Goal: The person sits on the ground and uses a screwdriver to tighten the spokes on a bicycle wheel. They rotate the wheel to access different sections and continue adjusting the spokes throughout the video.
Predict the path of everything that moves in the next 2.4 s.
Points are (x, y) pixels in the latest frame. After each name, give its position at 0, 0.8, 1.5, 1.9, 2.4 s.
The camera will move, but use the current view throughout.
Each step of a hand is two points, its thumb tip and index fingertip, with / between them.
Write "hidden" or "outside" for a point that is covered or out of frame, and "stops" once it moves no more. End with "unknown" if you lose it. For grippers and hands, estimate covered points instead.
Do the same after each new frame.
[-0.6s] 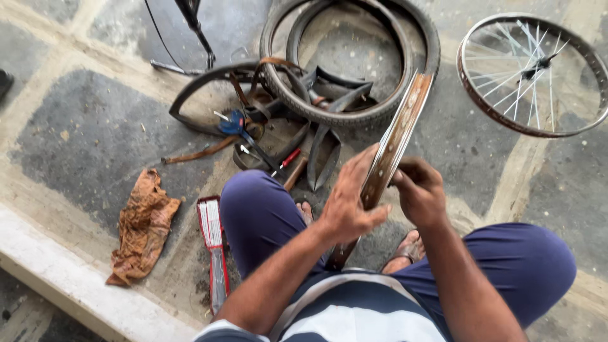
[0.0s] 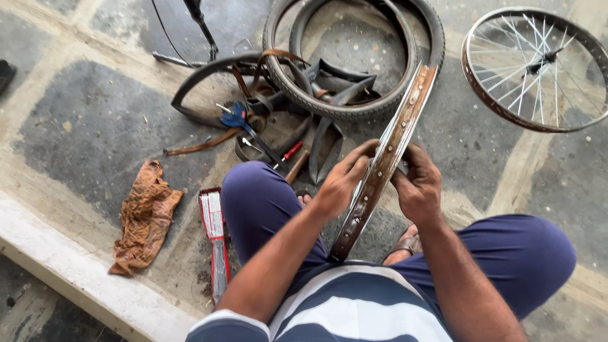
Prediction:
left hand: (365, 160)/(379, 144) (362, 158)/(380, 159) (367, 158)/(386, 164) (383, 147)/(397, 164) (369, 168)/(385, 165)
right hand: (392, 171)/(397, 144) (382, 151)/(387, 153) (382, 154)/(386, 155) (387, 175)/(384, 145) (375, 165)/(386, 159)

